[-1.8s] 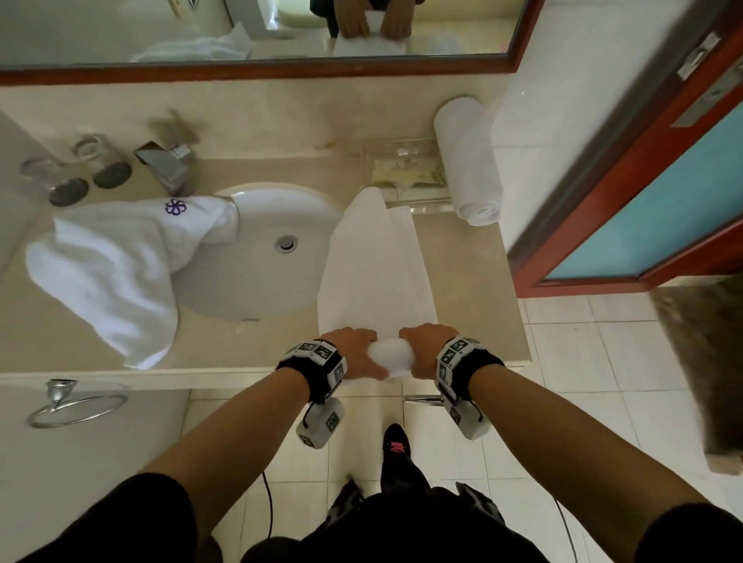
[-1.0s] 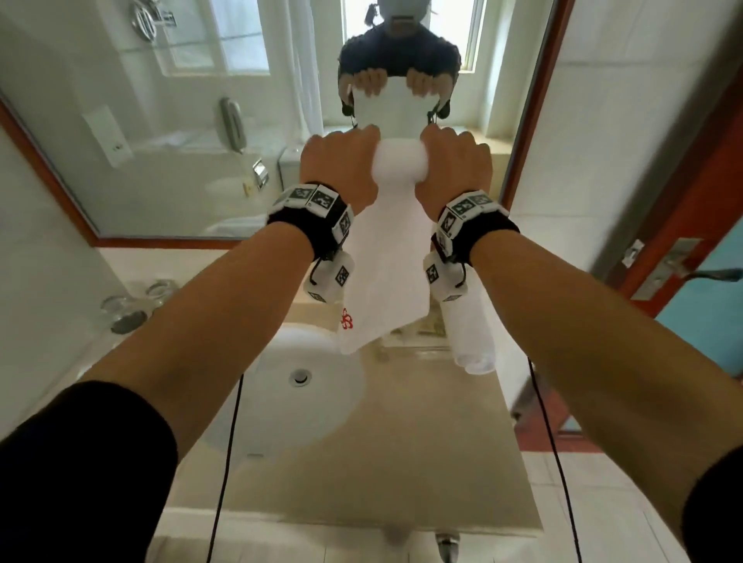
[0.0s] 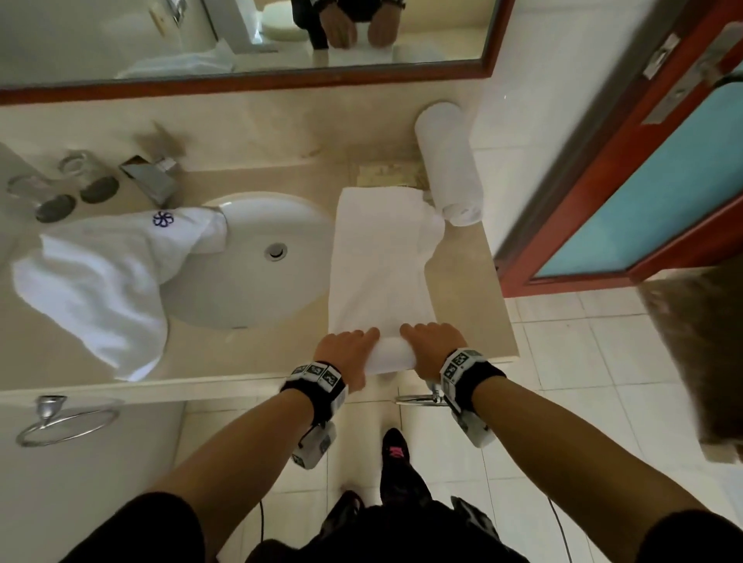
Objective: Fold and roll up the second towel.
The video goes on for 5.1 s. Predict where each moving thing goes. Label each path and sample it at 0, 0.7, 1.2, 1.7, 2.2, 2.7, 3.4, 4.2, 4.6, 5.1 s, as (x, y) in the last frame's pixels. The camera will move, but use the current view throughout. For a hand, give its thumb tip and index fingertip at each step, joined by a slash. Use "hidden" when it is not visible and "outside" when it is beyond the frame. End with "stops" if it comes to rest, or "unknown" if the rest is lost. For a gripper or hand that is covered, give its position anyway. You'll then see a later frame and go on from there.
white towel with red flower logo: (382, 276) (382, 156) outside (385, 171) (371, 270) (373, 275) (368, 286) stops
left hand: (361, 374)/(372, 340) (345, 112)/(352, 78) outside (357, 195)/(363, 162) (363, 364)/(367, 324) (367, 373)/(364, 348) (383, 371)/(382, 342) (383, 363)/(375, 328) (383, 357)/(377, 340) (376, 354)/(370, 340)
right hand: (413, 363)/(404, 335) (402, 105)/(400, 81) outside (417, 183)/(412, 155) (413, 341)/(402, 317) (407, 356)/(404, 340) (402, 368)/(388, 338) (399, 359)/(394, 349) (388, 356)/(380, 326) (390, 349)/(381, 321)

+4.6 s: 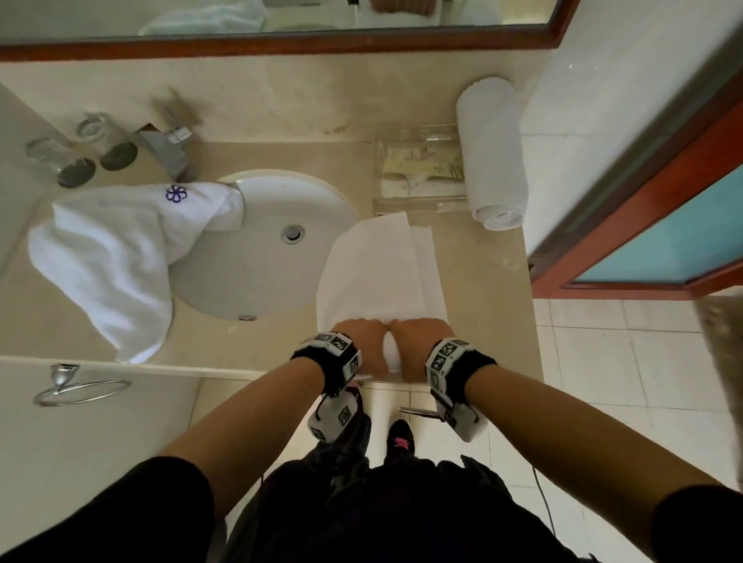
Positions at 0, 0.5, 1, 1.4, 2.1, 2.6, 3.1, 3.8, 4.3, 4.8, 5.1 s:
white towel with red flower logo: (382, 290) (380, 290) (391, 298) (394, 304) (390, 325) (392, 336) (391, 331) (380, 272) (387, 198) (420, 137) (429, 149)
left hand: (389, 371)/(386, 348) (382, 367)/(377, 350) (400, 368)/(389, 341) (398, 366)/(387, 330) (394, 367)/(385, 344) (397, 362)/(387, 329) (399, 348)/(393, 303) (370, 279)/(330, 247) (372, 184)/(361, 199) (428, 116)/(428, 132) (437, 125)/(436, 135)
right hand: (394, 371)/(390, 334) (398, 363)/(391, 329) (400, 369)/(401, 346) (412, 369)/(414, 359) (399, 371)/(395, 344) (402, 370)/(396, 342) (405, 354)/(409, 335) (393, 315)/(408, 277) (384, 235)/(415, 215) (396, 181)/(436, 171) (412, 168)/(435, 190)

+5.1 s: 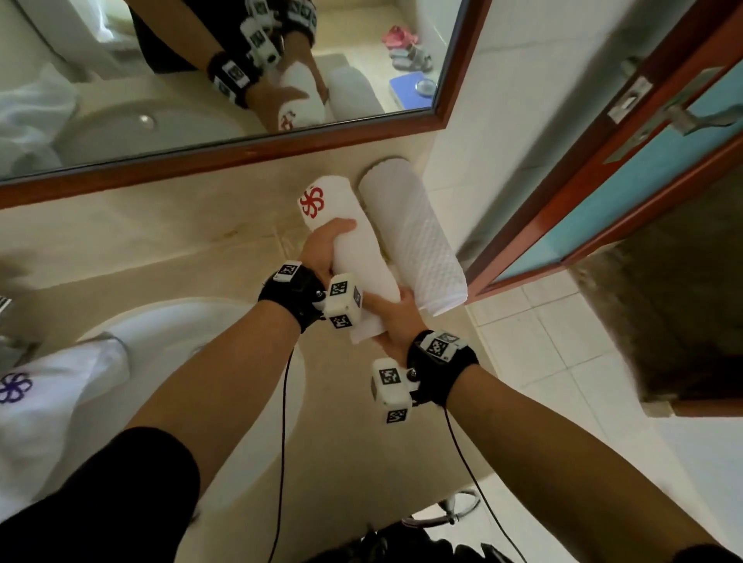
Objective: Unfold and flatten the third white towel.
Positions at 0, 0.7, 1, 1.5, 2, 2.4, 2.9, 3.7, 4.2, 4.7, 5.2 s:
white towel with red flower logo: (354, 253) (365, 244) (364, 244) (361, 244) (367, 236) (367, 243) (365, 250) stops
white towel with purple flower logo: (41, 418) (41, 418) (41, 418) (41, 418) (41, 418) (41, 418) (41, 418) (41, 418) outside outside (192, 391)
left hand: (357, 229)/(356, 236) (366, 208)/(330, 205) (359, 214)/(329, 199) (371, 231)/(325, 202) (378, 231)/(329, 207) (372, 229)/(321, 209) (339, 269)/(294, 241) outside outside outside (134, 398)/(128, 357)
right hand: (349, 291)/(370, 288) (359, 293)/(373, 294) (354, 289)/(364, 313) (424, 228)/(442, 210) (421, 231)/(432, 214) (429, 226)/(449, 213) (363, 257)/(370, 237) (81, 514)/(95, 487) outside/(9, 550) (31, 468)/(9, 447) (179, 391)/(176, 380)

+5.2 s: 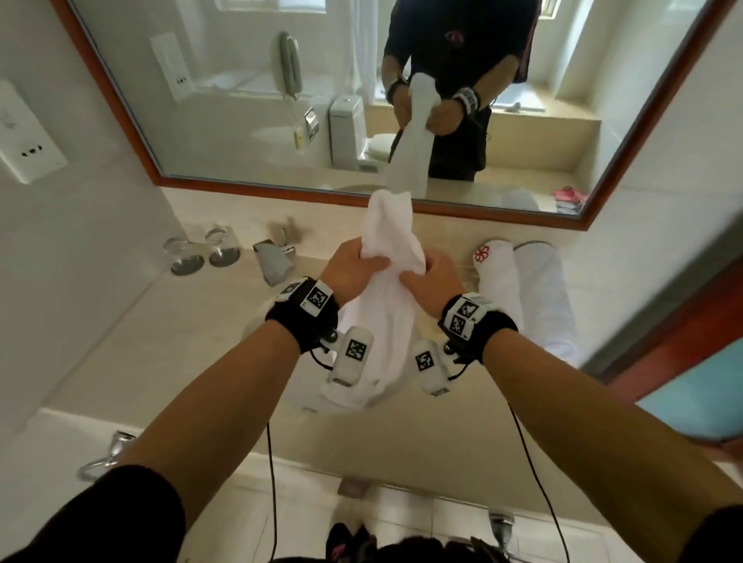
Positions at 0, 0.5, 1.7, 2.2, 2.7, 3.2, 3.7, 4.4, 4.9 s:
white towel with purple flower logo: (381, 302) (412, 324) (402, 140) (436, 198) (428, 372) (417, 403) (423, 406) (410, 425) (406, 408)
left hand: (387, 263)/(390, 248) (439, 283)/(438, 259) outside (366, 141)/(366, 153) (337, 444)/(345, 439) (320, 515)/(329, 539) (335, 430)/(313, 419) (305, 503)/(282, 487) (333, 397)/(324, 398)
right hand: (400, 272)/(399, 269) (425, 270)/(441, 227) outside (544, 146)/(542, 161) (507, 446)/(502, 417) (471, 442)/(493, 430) (515, 553)/(488, 453) (515, 501)/(521, 495) (462, 384)/(477, 383)

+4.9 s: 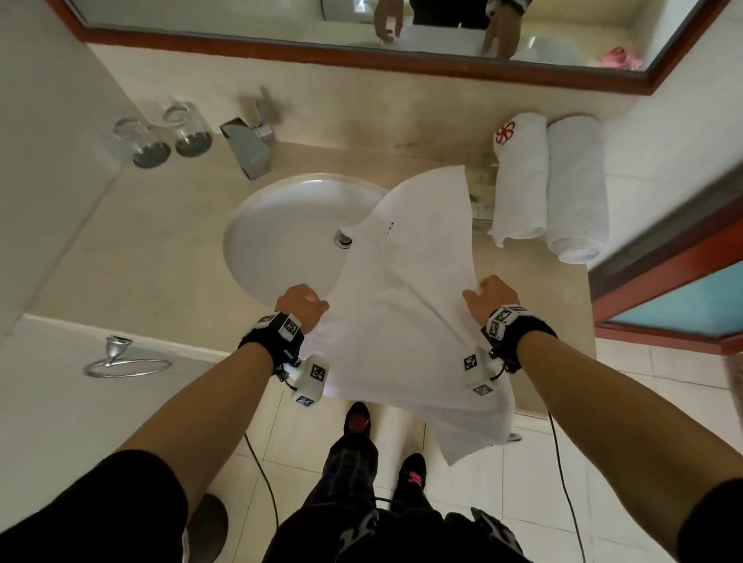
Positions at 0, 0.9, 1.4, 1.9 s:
white towel with purple flower logo: (404, 313) (397, 307) (405, 293) (405, 248)
left hand: (325, 304)/(316, 304) (354, 223)/(350, 226) (345, 210)/(348, 213) (315, 122)/(318, 114)
right hand: (466, 289)/(482, 287) (444, 190)/(463, 189) (467, 171)/(479, 161) (519, 118)/(525, 117)

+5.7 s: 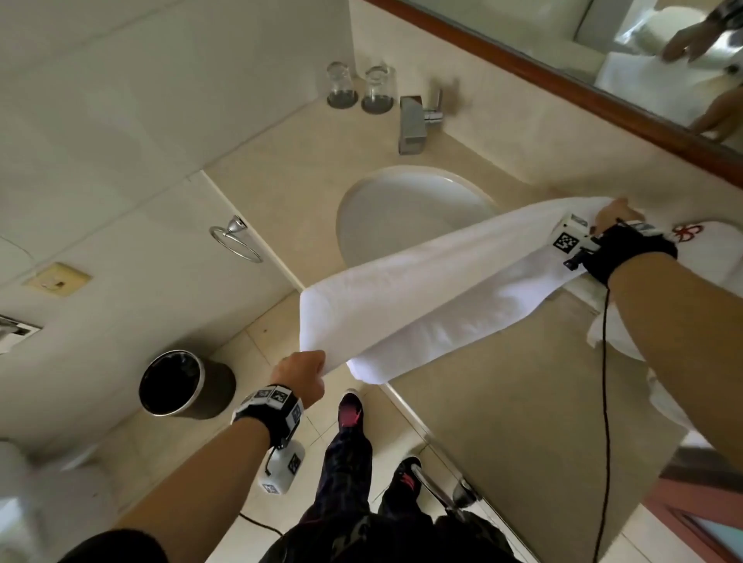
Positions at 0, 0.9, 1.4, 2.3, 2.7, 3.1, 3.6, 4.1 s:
white towel with purple flower logo: (447, 288) (448, 317) (441, 320) (412, 343) (403, 351) (397, 359) (388, 367) (384, 370)
left hand: (314, 377)/(315, 376) (356, 424)/(359, 418) (342, 364)/(332, 341) (302, 393)/(312, 395) (289, 416)/(294, 423) (264, 471)/(294, 420) (261, 440)/(274, 410) (254, 436)/(263, 410)
right hand: (612, 206)/(624, 212) (577, 231)/(623, 220) (392, 386)/(397, 399) (336, 429)/(351, 431) (360, 441)/(358, 438) (322, 468)/(323, 483) (337, 486)/(335, 481) (308, 501)/(314, 508)

